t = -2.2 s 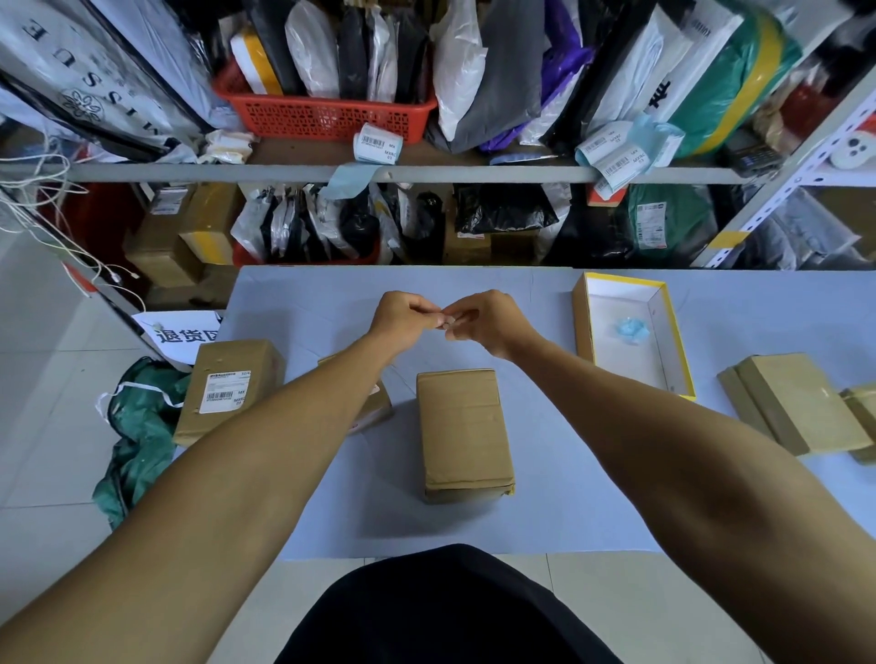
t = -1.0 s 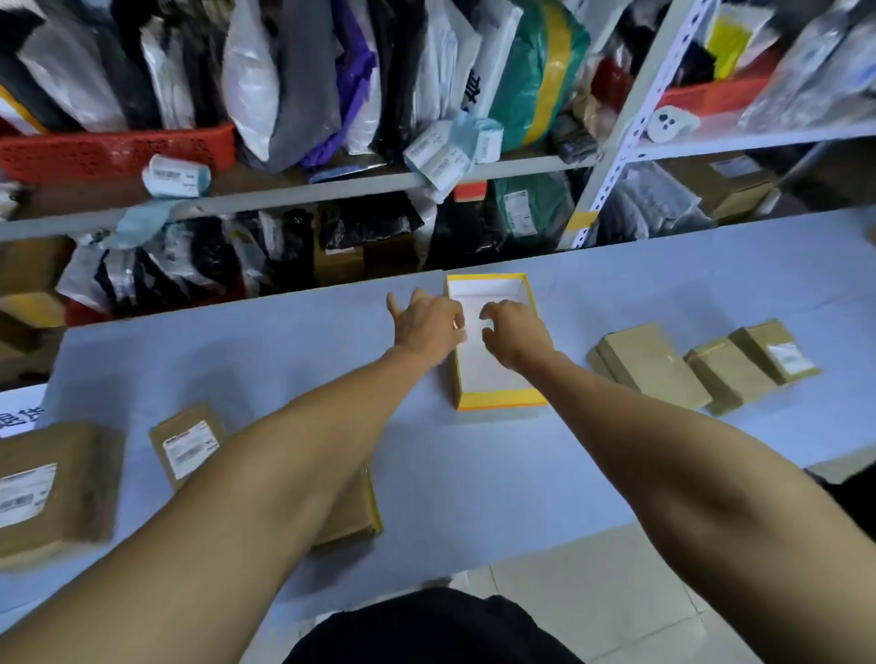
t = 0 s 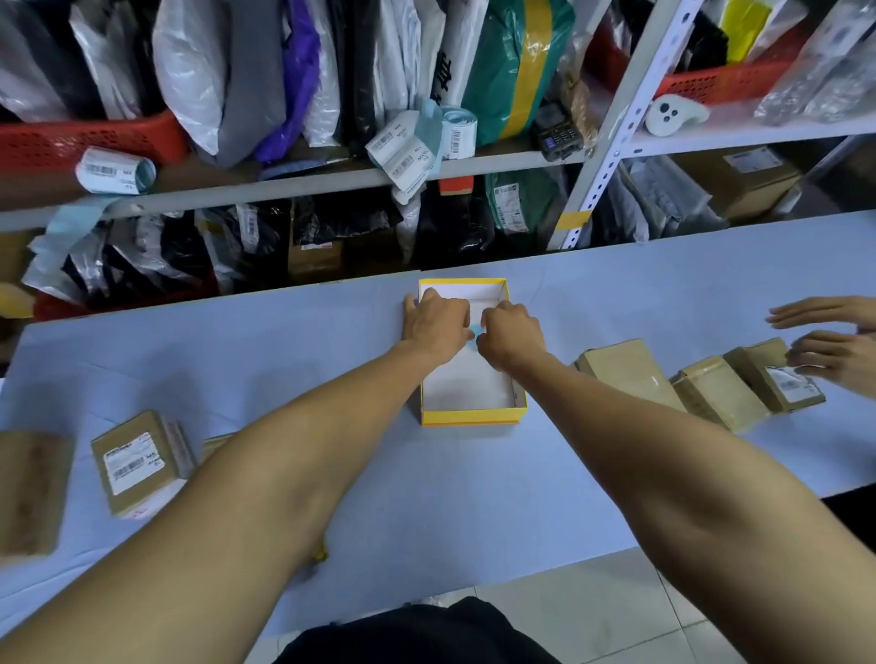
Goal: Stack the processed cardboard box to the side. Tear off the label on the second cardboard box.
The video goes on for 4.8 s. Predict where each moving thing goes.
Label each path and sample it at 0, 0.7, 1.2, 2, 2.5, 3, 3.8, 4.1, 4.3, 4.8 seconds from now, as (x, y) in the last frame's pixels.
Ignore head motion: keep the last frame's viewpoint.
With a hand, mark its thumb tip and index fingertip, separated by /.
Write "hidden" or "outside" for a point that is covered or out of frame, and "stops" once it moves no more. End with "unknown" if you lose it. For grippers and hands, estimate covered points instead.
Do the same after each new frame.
large plain cardboard box: (308, 541) (270, 496) (270, 478) (261, 331) stops
small cardboard box: (141, 464) (141, 464) (141, 464) (141, 464) (141, 464) (143, 460) (101, 574) (84, 591) (93, 593) (99, 590)
white barcode label: (133, 463) (133, 463) (133, 463) (133, 463) (133, 463) (142, 460) (101, 577) (82, 599) (92, 593) (101, 589)
left hand: (471, 326)/(463, 325) (247, 528)/(226, 465) (227, 581)/(212, 495) (231, 386)/(221, 330) (208, 392)/(210, 342) (120, 519)/(86, 452) (48, 662)/(33, 578) outside/(27, 595) outside/(33, 594) (43, 662)/(43, 580)
right hand: (489, 331)/(489, 324) (302, 504)/(303, 460) (263, 567)/(256, 491) (257, 364)/(260, 330) (272, 369)/(266, 343) (134, 507)/(126, 444) (67, 662)/(88, 564) outside/(77, 585) (66, 621)/(85, 581) (85, 603)/(83, 580)

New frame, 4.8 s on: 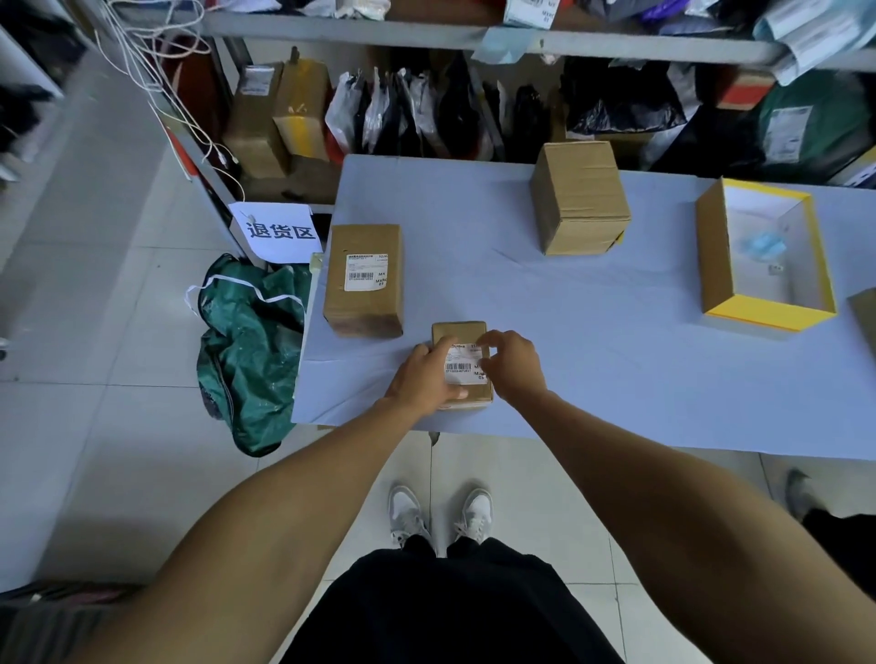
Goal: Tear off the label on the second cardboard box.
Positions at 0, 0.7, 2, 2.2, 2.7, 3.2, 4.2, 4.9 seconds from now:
right hand: (490, 361)/(477, 347) (499, 342)/(496, 346) (491, 347)/(488, 348) (491, 349)/(488, 349) (487, 347)/(488, 347) (488, 346)/(490, 348) (490, 346)/(492, 346) (490, 345)/(492, 339)

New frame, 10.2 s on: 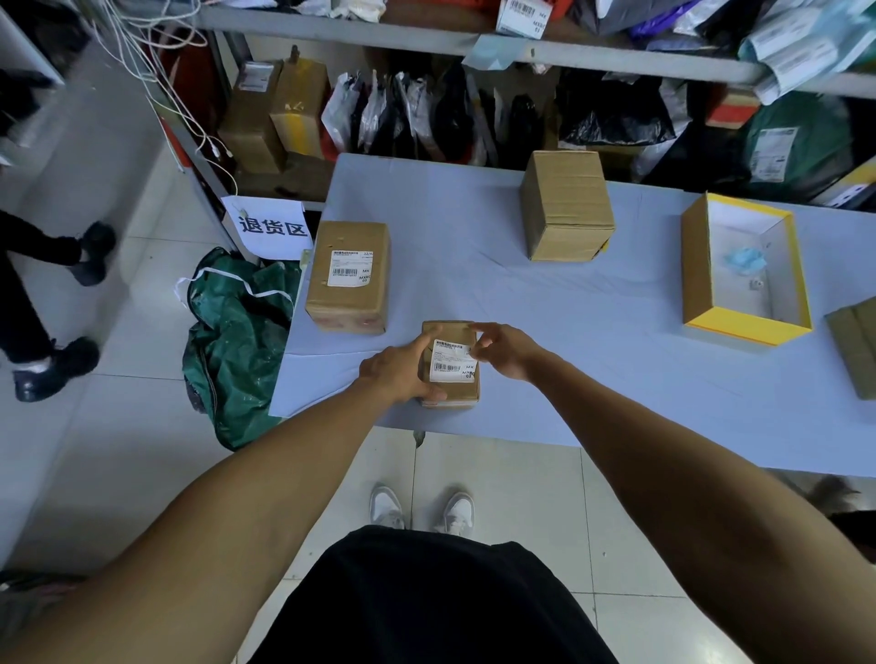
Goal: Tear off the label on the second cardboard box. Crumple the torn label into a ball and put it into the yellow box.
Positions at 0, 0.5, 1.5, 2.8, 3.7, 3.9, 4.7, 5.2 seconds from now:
white barcode label: (453, 361) (454, 363) (453, 360) (438, 284) (480, 295) (485, 286) (452, 309) (456, 301)
left hand: (448, 395)/(435, 326) (447, 396)/(436, 325) (446, 394)/(435, 324) (439, 355)/(424, 329) (444, 323)/(438, 326) (458, 381)/(453, 325) (442, 416)/(430, 324) (449, 343)/(435, 335)
right hand: (473, 348)/(466, 328) (473, 350)/(469, 329) (476, 343)/(468, 336) (439, 336)/(456, 283) (472, 324)/(493, 292) (462, 365)/(488, 300) (434, 415)/(458, 320) (459, 342)/(475, 301)

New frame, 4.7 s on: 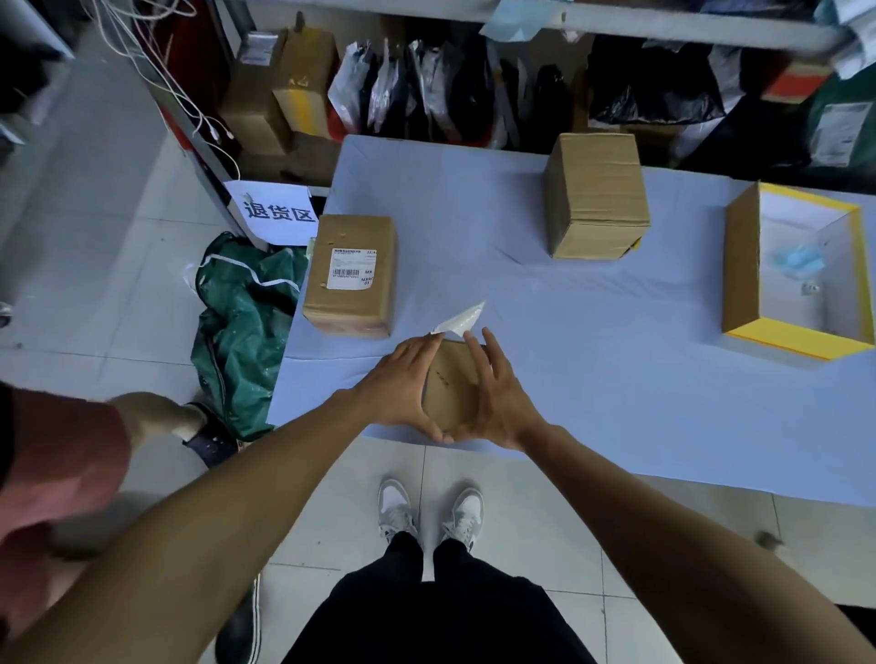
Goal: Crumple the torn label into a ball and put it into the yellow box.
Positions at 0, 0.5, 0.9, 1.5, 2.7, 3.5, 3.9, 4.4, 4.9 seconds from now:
white barcode label: (461, 320) (467, 310) (471, 309) (468, 274) (476, 244) (480, 239) (470, 251) (483, 233) (471, 224)
left hand: (447, 440)/(437, 334) (458, 356)/(442, 346) (440, 327)/(434, 338) (444, 256)/(441, 223) (482, 228)/(478, 207) (479, 261)/(482, 229) (479, 228)/(478, 227) (472, 266)/(474, 229) (455, 216)/(463, 222)
right hand: (438, 439)/(468, 333) (468, 356)/(487, 309) (472, 343)/(489, 302) (509, 237)/(492, 251) (480, 235)/(490, 232) (493, 223)/(495, 231) (472, 246)/(484, 230) (504, 220)/(497, 223) (484, 229)/(475, 225)

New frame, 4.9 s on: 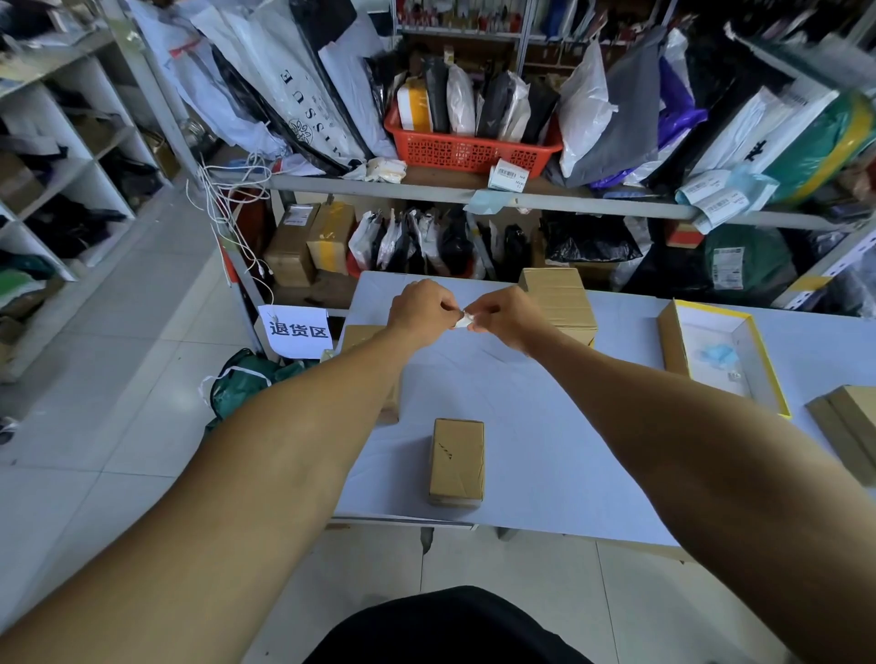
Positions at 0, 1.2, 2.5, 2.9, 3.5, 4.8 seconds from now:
white barcode label: (464, 320) (474, 323) (474, 313) (464, 314) (553, 332) (760, 326)
left hand: (453, 316)/(458, 320) (470, 321)/(475, 317) (484, 320)/(476, 317) (459, 311)/(456, 319) (551, 337)/(546, 336) (753, 320)/(755, 324)
right hand: (473, 323)/(467, 321) (481, 324)/(486, 316) (476, 310)/(481, 312) (473, 310)/(467, 311) (561, 339)/(556, 333) (768, 326)/(765, 329)

